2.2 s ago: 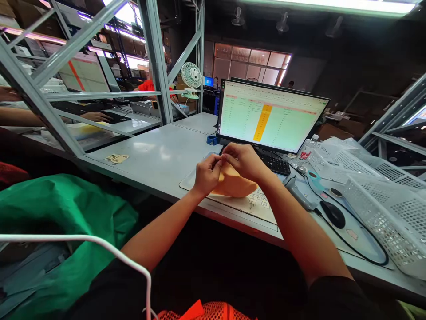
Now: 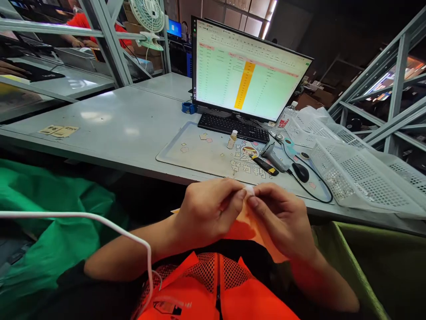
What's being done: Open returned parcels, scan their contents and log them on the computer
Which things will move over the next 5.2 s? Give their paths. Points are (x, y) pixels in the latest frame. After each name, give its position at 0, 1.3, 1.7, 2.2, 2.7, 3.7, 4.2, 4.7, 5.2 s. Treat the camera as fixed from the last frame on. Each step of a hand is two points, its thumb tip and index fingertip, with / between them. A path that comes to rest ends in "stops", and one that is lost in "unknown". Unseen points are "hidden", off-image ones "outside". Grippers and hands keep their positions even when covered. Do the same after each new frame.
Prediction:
yellow zip pouch: (250, 227) (244, 215) (247, 215) (253, 225) (260, 223) (220, 189) (217, 162) (218, 161) (216, 164)
left hand: (244, 194)/(246, 196) (245, 186)/(246, 183) (247, 191)/(247, 194) (253, 191)/(251, 194) (258, 194)/(255, 200) (218, 153)/(220, 160) (213, 128)/(210, 135) (217, 155)/(214, 156) (214, 159)/(212, 154)
right hand: (249, 200)/(247, 200) (252, 190)/(251, 188) (253, 194)/(255, 198) (258, 195)/(258, 198) (259, 199)/(261, 208) (240, 172)/(239, 177) (238, 141)/(240, 145) (238, 138)/(240, 144) (253, 140)/(253, 142)

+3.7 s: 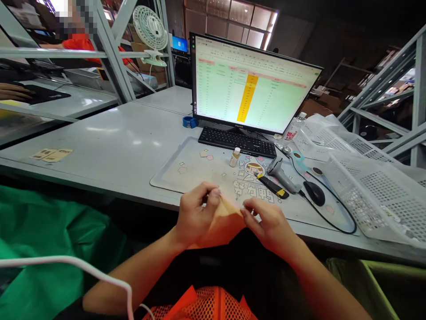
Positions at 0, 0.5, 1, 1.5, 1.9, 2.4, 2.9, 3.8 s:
yellow zip pouch: (221, 224) (219, 184) (221, 183) (218, 186) (215, 195) stops
black computer mouse: (314, 193) (314, 193) (314, 193) (314, 193) (310, 177) (310, 190) stops
left hand: (218, 188)/(220, 196) (213, 150)/(211, 156) (218, 181)/(216, 179) (215, 184)/(213, 176) (205, 174)/(198, 163) (215, 148)/(215, 144) (208, 147)/(212, 143) (205, 145)/(208, 141)
right hand: (245, 209)/(244, 214) (243, 163)/(245, 166) (243, 160)/(245, 165) (260, 161)/(259, 161) (302, 175)/(303, 172) (306, 190)/(309, 183) (310, 189)/(312, 181) (307, 189)/(308, 183)

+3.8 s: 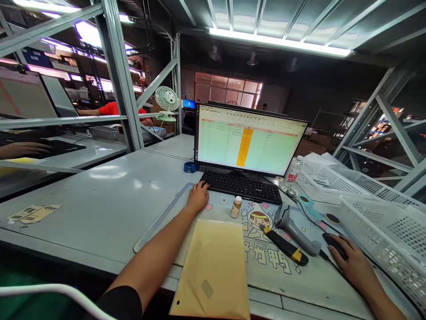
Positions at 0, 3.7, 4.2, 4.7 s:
black computer mouse: (335, 246) hidden hidden (346, 245)

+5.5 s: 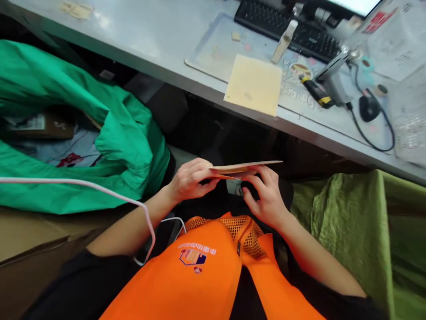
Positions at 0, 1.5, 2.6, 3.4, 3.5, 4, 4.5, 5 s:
cardboard envelope with red tear strip: (241, 169) (237, 161) (227, 185) (226, 183) (225, 182) (224, 178) (236, 157) (167, 50)
white rounded card: hidden hidden (232, 173) (235, 166) (238, 163) (233, 165) (269, 105) (365, 18)
printed instruction card: hidden hidden (221, 157) (219, 150) (218, 148) (225, 144) (244, 85) outside
left hand: (217, 179)/(217, 177) (208, 185)/(207, 174) (224, 167)/(221, 167) (223, 157)/(212, 168) (222, 156)/(211, 167) (221, 151)/(208, 166) (241, 147)/(230, 117) outside
right hand: (246, 189)/(239, 179) (237, 174)/(236, 177) (251, 167)/(250, 169) (253, 165)/(251, 161) (256, 161)/(251, 153) (250, 164)/(248, 157) (286, 111)/(280, 107) outside

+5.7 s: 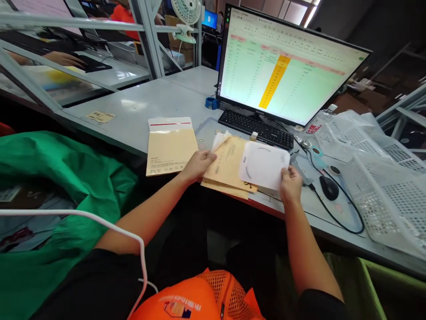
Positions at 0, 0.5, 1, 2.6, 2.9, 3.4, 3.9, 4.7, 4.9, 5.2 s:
cardboard envelope with red tear strip: (171, 147) (171, 147) (171, 147) (168, 145) (132, 103) (195, 225) (210, 226) (211, 255) (218, 255) (214, 257)
white rounded card: (264, 165) (259, 176) (281, 192) stops
printed instruction card: (230, 164) (222, 157) (245, 145) (234, 164) (244, 157) (294, 131) (298, 142) (234, 190) (227, 191) (214, 192)
yellow zip pouch: (223, 142) (209, 135) (269, 139) (263, 153) (279, 146) (387, 114) (382, 127) (270, 170) (269, 170) (265, 179)
translucent white paper sheet: (218, 140) (198, 134) (184, 132) hidden hidden hidden hidden hidden hidden hidden
left hand: (223, 156)/(219, 160) (206, 146)/(194, 149) (162, 131)/(157, 134) (158, 140)/(148, 139) (127, 108)/(103, 98) (186, 214)/(185, 195) (195, 223)/(193, 204) (211, 207)/(210, 194) (209, 214)/(207, 200) (207, 212)/(206, 198)
right hand: (281, 167)/(281, 166) (248, 174)/(254, 159) (255, 156)/(251, 157) (252, 160)/(253, 158) (267, 155)/(269, 154) (325, 150)/(327, 144) (326, 163)/(332, 147) (267, 190)/(276, 204) (260, 192)/(279, 206) (275, 183)/(275, 198)

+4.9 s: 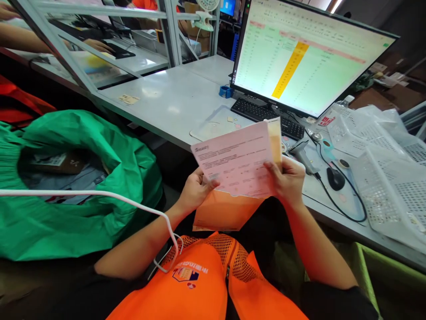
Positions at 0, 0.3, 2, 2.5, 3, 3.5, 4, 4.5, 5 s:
cardboard envelope with red tear strip: (225, 211) (222, 214) (201, 193) (218, 199) (221, 199) (223, 192) (222, 193) (221, 180) (214, 171)
printed instruction card: (236, 162) (224, 165) (201, 158) (209, 176) (214, 167) (219, 159) (223, 171) (222, 178) hidden
yellow zip pouch: (274, 144) (270, 154) (214, 213) (216, 217) (219, 213) (222, 209) (221, 208) (216, 207) (218, 193)
left hand: (220, 178)/(217, 172) (218, 178)/(216, 172) (176, 162)/(176, 154) (149, 145)/(180, 171) unknown
right hand: (264, 161)/(280, 178) (279, 156)/(278, 172) (231, 210)/(236, 217) (234, 214)/(241, 221) (237, 211)/(247, 220) (241, 205)/(249, 215) (240, 205)/(250, 216) (241, 203)/(247, 214) (240, 190)/(243, 202)

